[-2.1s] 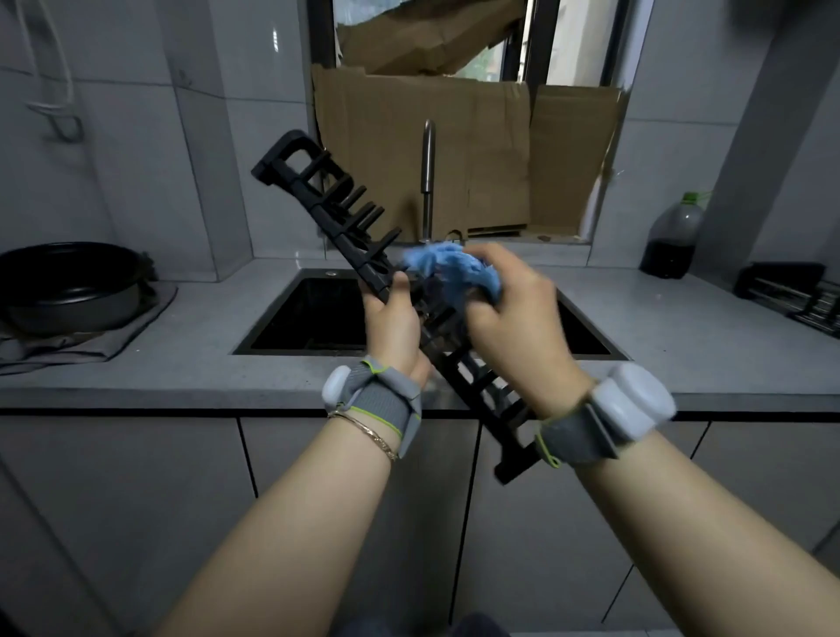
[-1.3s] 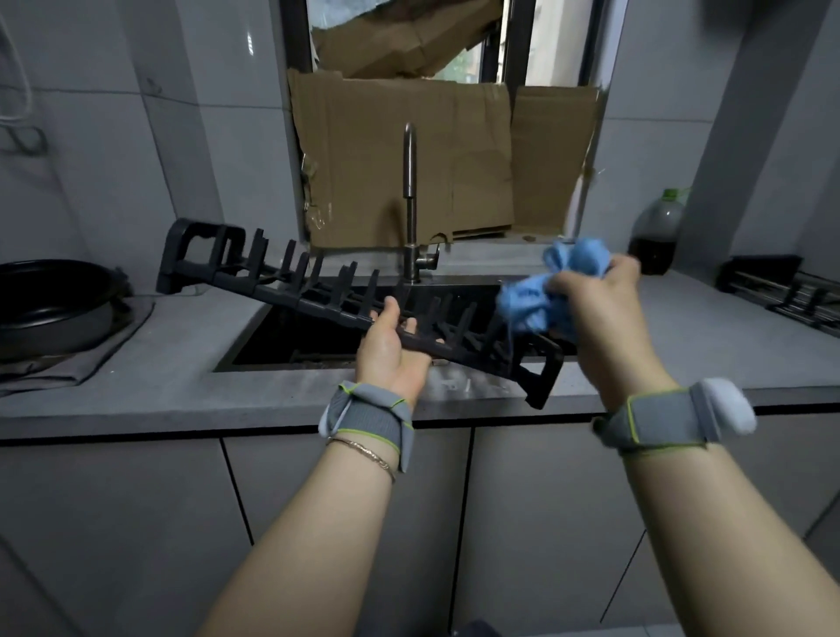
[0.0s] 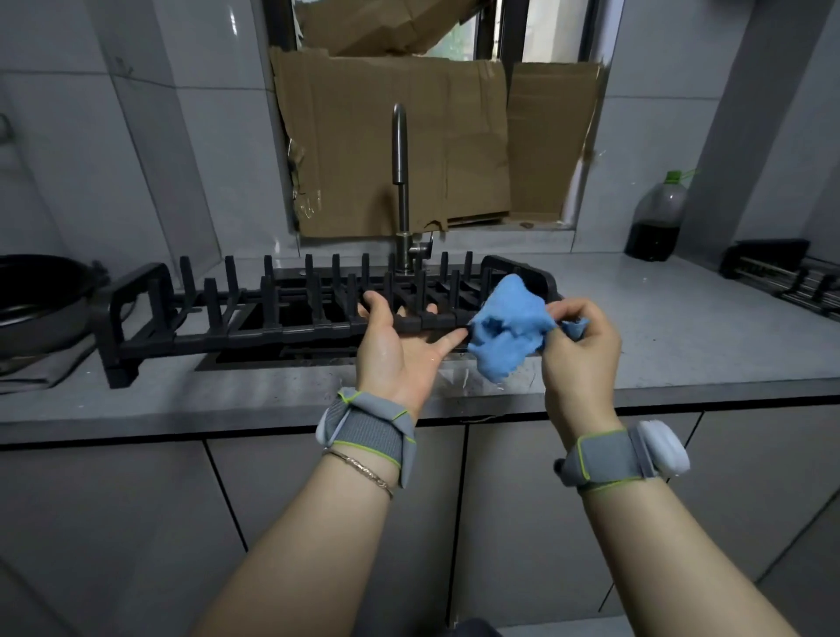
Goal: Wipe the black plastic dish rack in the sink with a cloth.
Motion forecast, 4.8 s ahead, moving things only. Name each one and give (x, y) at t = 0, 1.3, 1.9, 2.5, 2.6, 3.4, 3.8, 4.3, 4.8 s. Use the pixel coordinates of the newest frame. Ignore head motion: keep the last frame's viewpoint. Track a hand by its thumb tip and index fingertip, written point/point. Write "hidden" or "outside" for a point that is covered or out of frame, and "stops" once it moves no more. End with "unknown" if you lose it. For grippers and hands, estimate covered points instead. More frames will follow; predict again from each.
black plastic dish rack: (344, 310) (355, 287) (356, 285) (378, 328) (377, 330) (384, 319) (353, 313) (410, 308) (493, 377)
blue cloth: (509, 326) (503, 335) (539, 342) (547, 345) (549, 349) (424, 344) (481, 402) (432, 397) (469, 268)
left hand: (374, 285)/(379, 280) (400, 290)/(417, 280) (404, 291)/(438, 275) (416, 307)/(433, 305) (431, 309)/(443, 307) (336, 311)/(438, 310) (341, 297)/(403, 281) (410, 253)/(463, 307) (498, 320)/(511, 336)
right hand: (546, 333)/(537, 316) (511, 329)/(512, 315) (549, 330)/(549, 316) (553, 327)/(559, 316) (558, 333)/(564, 320) (441, 333)/(442, 302) (483, 353)/(474, 340) (455, 344)/(427, 332) (466, 208)/(439, 197)

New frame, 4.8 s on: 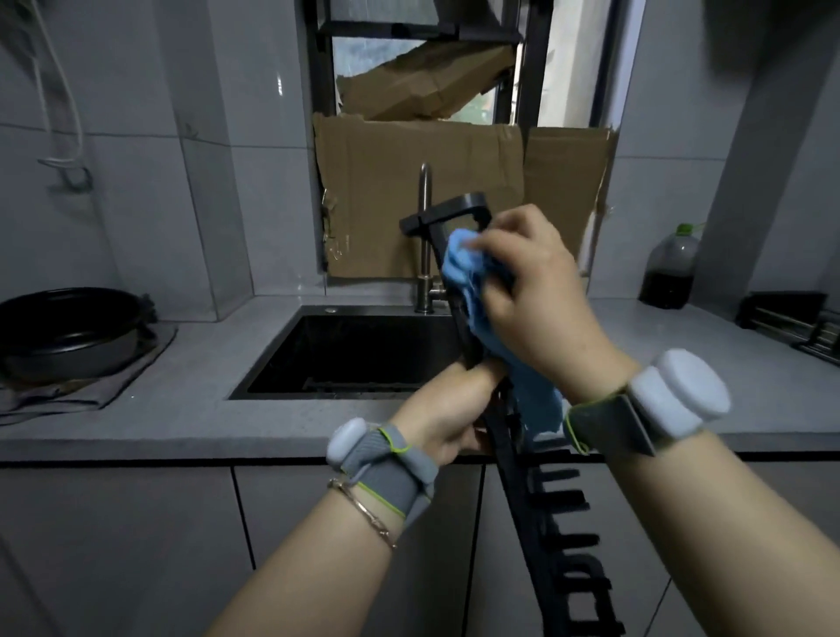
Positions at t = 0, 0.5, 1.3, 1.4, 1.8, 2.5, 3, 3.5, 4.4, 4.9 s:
black plastic dish rack: (512, 414) (508, 394) (517, 405) (518, 401) (526, 418) (501, 407) (488, 383) (473, 366) (458, 356) (456, 343)
blue cloth: (492, 315) (667, 372) (582, 364) (620, 339) (522, 275) (538, 374) (522, 474) (494, 403) (524, 389) (581, 378)
left hand: (517, 361)/(529, 377) (470, 341)/(496, 339) (454, 324)/(476, 344) (450, 324)/(474, 343) (470, 326)/(487, 345) (450, 306)/(464, 330) (430, 280)/(447, 306) (408, 279)/(429, 305) (385, 273)/(408, 296) (405, 269)/(416, 290)
right hand: (491, 265)/(467, 254) (666, 305)/(656, 284) (584, 326)/(575, 322) (627, 307)/(649, 291) (528, 306)/(536, 282) (548, 453)/(529, 451) (542, 401)/(523, 394) (520, 486)/(500, 457) (532, 417)/(517, 377) (595, 329)/(572, 320)

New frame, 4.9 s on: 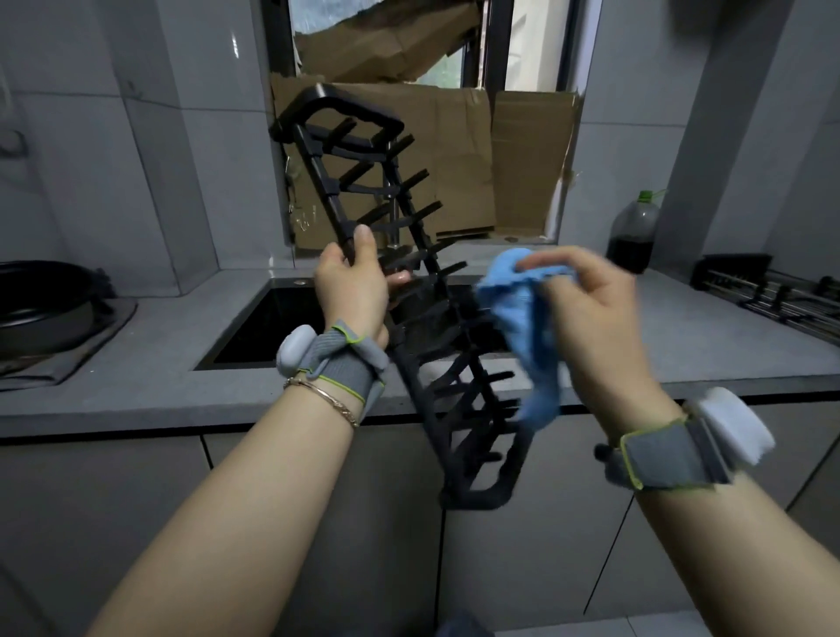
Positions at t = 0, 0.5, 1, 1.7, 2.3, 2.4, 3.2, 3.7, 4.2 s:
black plastic dish rack: (413, 299) (460, 284) (452, 302) (463, 328) (465, 359) (478, 366) (476, 392) (435, 410) (413, 426)
blue cloth: (525, 322) (484, 365) (501, 356) (544, 295) (487, 355) (460, 365) (464, 354) (482, 375) (470, 407)
left hand: (360, 226)/(373, 248) (487, 168)/(515, 194) (387, 240)/(408, 275) (423, 251)/(434, 285) (419, 276)/(433, 304) (431, 274)/(451, 302) (446, 308)/(460, 332) (450, 314)/(449, 344) (436, 334)/(419, 362)
right hand: (538, 276)/(515, 267) (450, 279)/(461, 253) (481, 278)/(483, 268) (577, 217)/(581, 210) (504, 335)/(495, 326) (467, 331)/(459, 325) (462, 295)/(460, 299) (496, 321)/(506, 326) (511, 371)/(510, 369)

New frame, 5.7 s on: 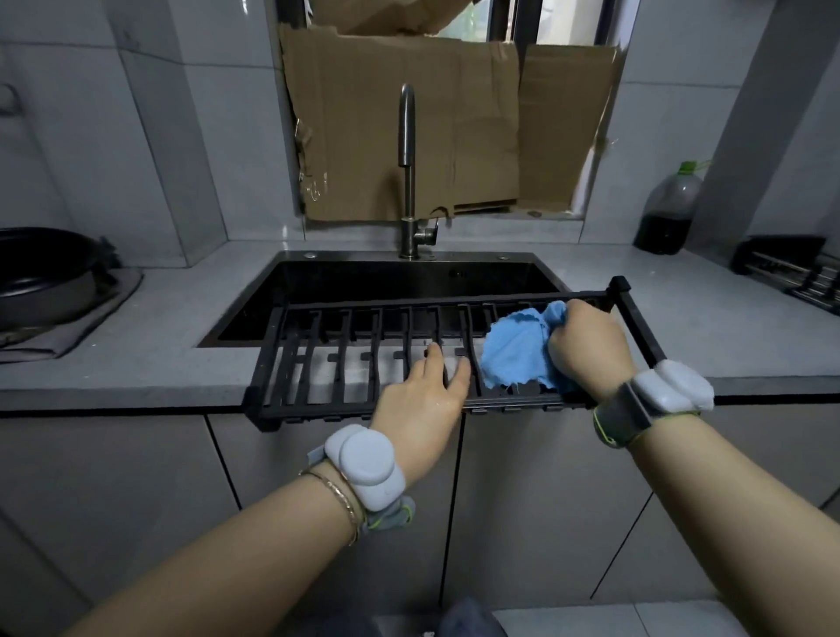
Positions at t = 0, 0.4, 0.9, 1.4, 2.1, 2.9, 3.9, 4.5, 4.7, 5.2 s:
black plastic dish rack: (440, 357) (411, 343) (408, 324) (407, 329) (433, 339) (394, 334) (372, 321) (314, 353) (308, 361) (326, 358)
blue cloth: (522, 348) (486, 383) (450, 339) (457, 347) (493, 302) (555, 305) (550, 306) (474, 401) (485, 350) (466, 392)
left hand: (400, 450)/(438, 376) (365, 428)/(410, 372) (367, 415)/(402, 371) (385, 384)/(397, 390) (380, 431)/(412, 401) (338, 424)/(370, 394) (424, 346)/(398, 327) (374, 376)/(353, 360) (382, 384)/(374, 363) (398, 396)/(391, 372)
right hand: (568, 328)/(566, 326) (530, 377)/(519, 375) (454, 346)/(449, 337) (460, 359)/(464, 354) (510, 295)/(497, 278) (573, 322)/(562, 284) (560, 330)/(554, 296) (483, 413)/(470, 406) (495, 366)/(480, 343) (477, 413)/(463, 388)

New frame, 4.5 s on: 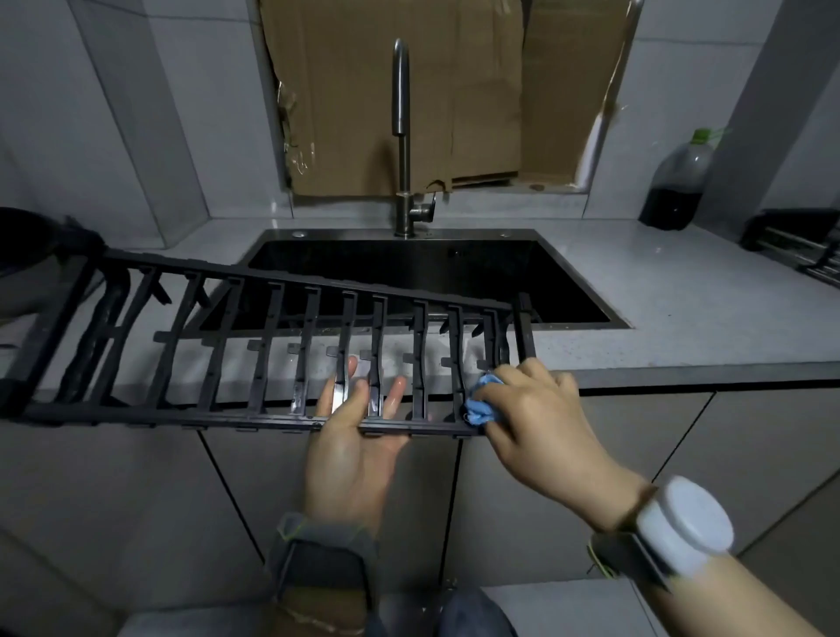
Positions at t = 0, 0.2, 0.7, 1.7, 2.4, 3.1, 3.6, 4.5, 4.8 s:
black plastic dish rack: (302, 352) (296, 363) (316, 357) (339, 324) (365, 330) (385, 336) (367, 305) (409, 311) (407, 310)
blue cloth: (482, 401) (493, 346) (473, 392) (535, 406) (438, 351) (464, 370) (429, 328) (476, 330) (469, 327)
left hand: (371, 377)/(347, 358) (380, 386)/(370, 361) (398, 400)/(389, 370) (410, 359)/(407, 345) (417, 372)/(455, 355) (429, 377)/(471, 366) (464, 395)/(464, 347) (478, 400)/(479, 357) (478, 404)/(482, 358)
right hand: (492, 415)/(477, 406) (505, 363)/(488, 337) (486, 415)/(470, 388) (554, 404)/(529, 393) (458, 358)/(444, 351) (460, 358)/(443, 361) (438, 343)/(432, 335) (485, 319)/(482, 307) (486, 335)/(481, 322)

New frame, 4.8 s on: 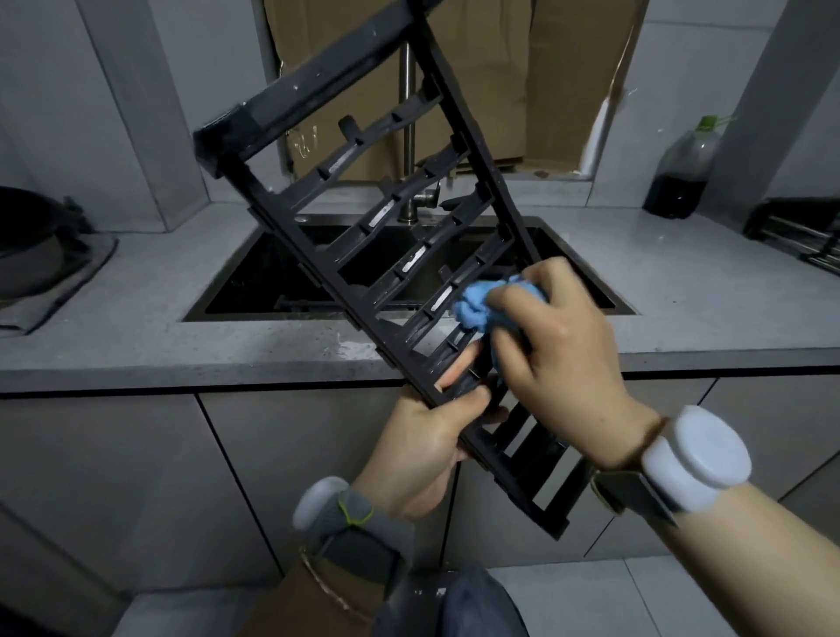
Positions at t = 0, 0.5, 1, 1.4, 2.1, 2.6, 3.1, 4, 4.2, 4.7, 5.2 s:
black plastic dish rack: (423, 289) (419, 298) (416, 295) (421, 313) (418, 318) (433, 334) (451, 332) (467, 353) (461, 355) (470, 356) (472, 351)
blue cloth: (486, 306) (436, 364) (481, 324) (418, 310) (479, 316) (470, 331) (416, 308) (489, 335) (484, 338) (483, 331) (524, 348)
left hand: (492, 383)/(498, 337) (490, 400)/(490, 364) (482, 389)/(484, 347) (495, 404)/(498, 372) (470, 413)/(472, 373) (478, 416)/(493, 388) (496, 425)/(513, 412) (492, 432)/(504, 400) (492, 436)/(499, 399) (502, 431)/(512, 406) (498, 432)/(499, 391)
right hand: (503, 314)/(497, 301) (450, 376)/(430, 363) (496, 312)/(478, 293) (439, 319)/(431, 306) (494, 291)/(480, 269) (484, 311)/(468, 288) (438, 321)/(410, 294) (506, 276)/(483, 260) (500, 289)/(485, 279) (496, 287)/(476, 272) (571, 274)/(534, 252)

